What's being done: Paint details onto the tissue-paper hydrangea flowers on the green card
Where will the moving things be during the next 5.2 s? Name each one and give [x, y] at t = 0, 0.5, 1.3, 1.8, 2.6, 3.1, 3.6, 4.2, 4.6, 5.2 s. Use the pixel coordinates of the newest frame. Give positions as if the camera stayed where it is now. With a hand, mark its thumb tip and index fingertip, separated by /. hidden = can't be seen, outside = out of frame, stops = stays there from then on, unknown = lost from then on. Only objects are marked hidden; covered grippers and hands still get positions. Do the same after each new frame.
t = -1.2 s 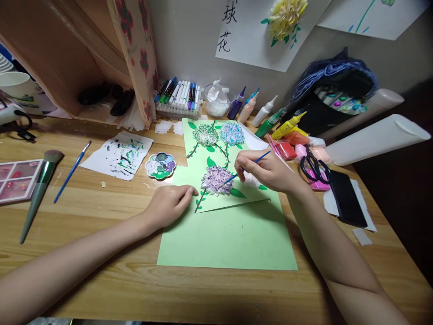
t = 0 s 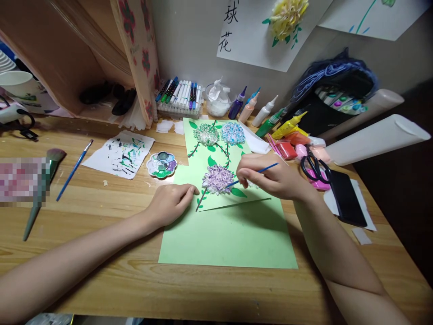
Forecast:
thin blue paintbrush: [252, 176] [197, 164] [235, 164] [221, 172] [227, 170] [220, 178] [226, 169] [223, 170] [222, 170] [229, 171]
right hand: [240, 172]/[246, 188] [194, 162]/[192, 171] [229, 143]/[236, 174] [211, 159]/[222, 181] [216, 158]/[226, 181] [211, 167]/[222, 186] [217, 154]/[227, 179] [214, 154]/[224, 178] [213, 156]/[224, 179] [221, 156]/[227, 181]

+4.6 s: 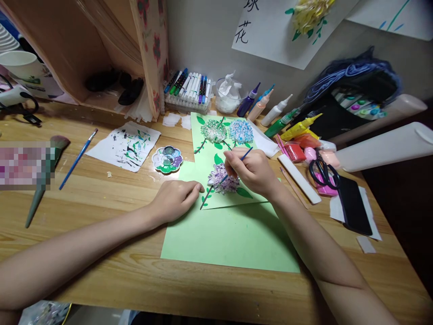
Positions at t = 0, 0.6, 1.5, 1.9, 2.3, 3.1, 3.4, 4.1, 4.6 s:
thin blue paintbrush: [233, 169] [242, 170] [204, 166] [200, 164] [198, 164] [203, 160] [202, 161] [207, 157] [285, 178]
right hand: [225, 153]/[233, 177] [235, 154]/[238, 180] [205, 166]/[197, 171] [200, 165]/[192, 168] [199, 163]/[191, 168] [203, 157]/[195, 164] [202, 158]/[194, 165] [211, 153]/[202, 164] [289, 165]/[272, 185]

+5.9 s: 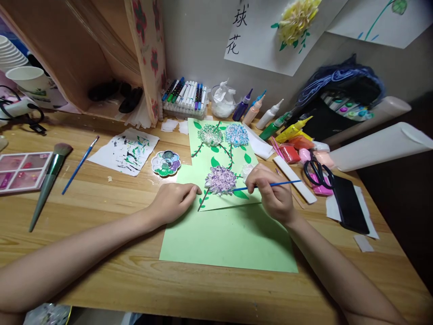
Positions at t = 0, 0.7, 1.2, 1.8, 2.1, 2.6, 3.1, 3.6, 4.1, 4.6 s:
thin blue paintbrush: [264, 186] [258, 188] [261, 187] [202, 161] [192, 160] [216, 156] [260, 196] [245, 197] [247, 193] [254, 191]
right hand: [259, 178]/[252, 194] [251, 181]/[245, 195] [255, 180]/[249, 196] [198, 158]/[196, 169] [187, 158]/[188, 166] [218, 147]/[212, 164] [254, 190]/[245, 205] [242, 191]/[236, 205] [244, 187]/[238, 201] [249, 185]/[240, 198]

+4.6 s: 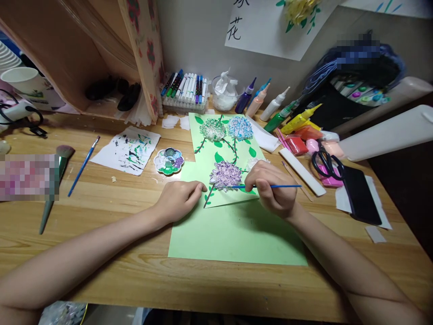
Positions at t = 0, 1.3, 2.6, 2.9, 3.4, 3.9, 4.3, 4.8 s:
thin blue paintbrush: [262, 187] [299, 152] [300, 187] [293, 187] [289, 189] [290, 190] [287, 189] [274, 196]
left hand: [200, 187]/[204, 191] [197, 187]/[203, 196] [193, 185]/[188, 198] [192, 184]/[187, 198] [196, 184]/[192, 196] [199, 184]/[195, 198] [195, 182]/[194, 192] [174, 180]/[176, 177]
right hand: [257, 181]/[248, 195] [311, 152]/[288, 153] [306, 186]/[296, 186] [300, 187]/[292, 187] [293, 189]/[284, 189] [293, 188]/[284, 189] [294, 187]/[285, 189] [288, 192]/[276, 197]

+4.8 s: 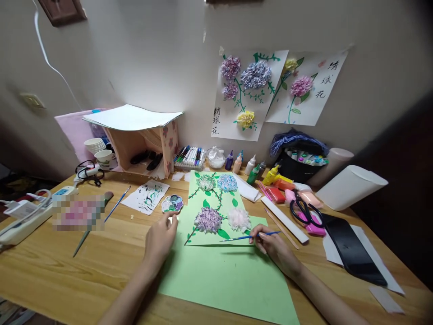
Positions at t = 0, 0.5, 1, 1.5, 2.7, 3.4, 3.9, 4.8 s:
thin blue paintbrush: [250, 237] [251, 256] [242, 267] [225, 273] [173, 298] [196, 214] [191, 213] [188, 215]
flower-shaped paint palette: [173, 204] [173, 206] [174, 205] [155, 190] [150, 195] [157, 202] stops
green card with tissue-paper hydrangeas: [217, 206] [217, 206] [217, 206] [217, 206] [185, 213] stops
left hand: [175, 217]/[178, 216] [178, 214]/[172, 188] [176, 217]/[175, 189] [162, 199]/[155, 176] [156, 204]/[147, 179] [160, 212]/[158, 186] [161, 212]/[162, 186] [161, 211]/[163, 186]
right hand: [259, 233]/[253, 238] [259, 248]/[256, 256] [250, 258]/[247, 268] [230, 258]/[227, 270] [185, 281]/[177, 298] [200, 217]/[191, 214] [196, 218]/[186, 214] [193, 219]/[184, 215]

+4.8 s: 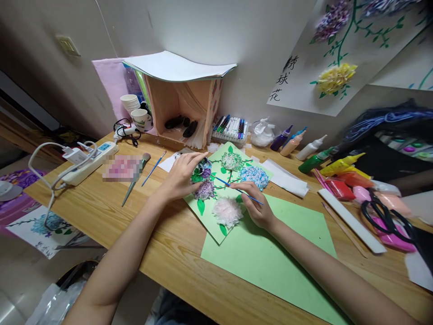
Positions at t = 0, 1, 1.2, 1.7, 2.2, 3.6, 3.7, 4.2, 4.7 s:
thin blue paintbrush: [237, 190] [248, 191] [247, 191] [246, 193] [243, 185] [238, 194] stops
left hand: [202, 180]/[210, 153] [198, 177]/[198, 149] [199, 177]/[199, 150] [198, 177]/[200, 150] [205, 181]/[208, 153] [200, 173]/[194, 147] stops
right hand: [242, 195]/[231, 189] [252, 186]/[245, 193] [250, 188]/[243, 194] [250, 190]/[242, 196] [252, 190]/[245, 185] [242, 192]/[234, 195] stops

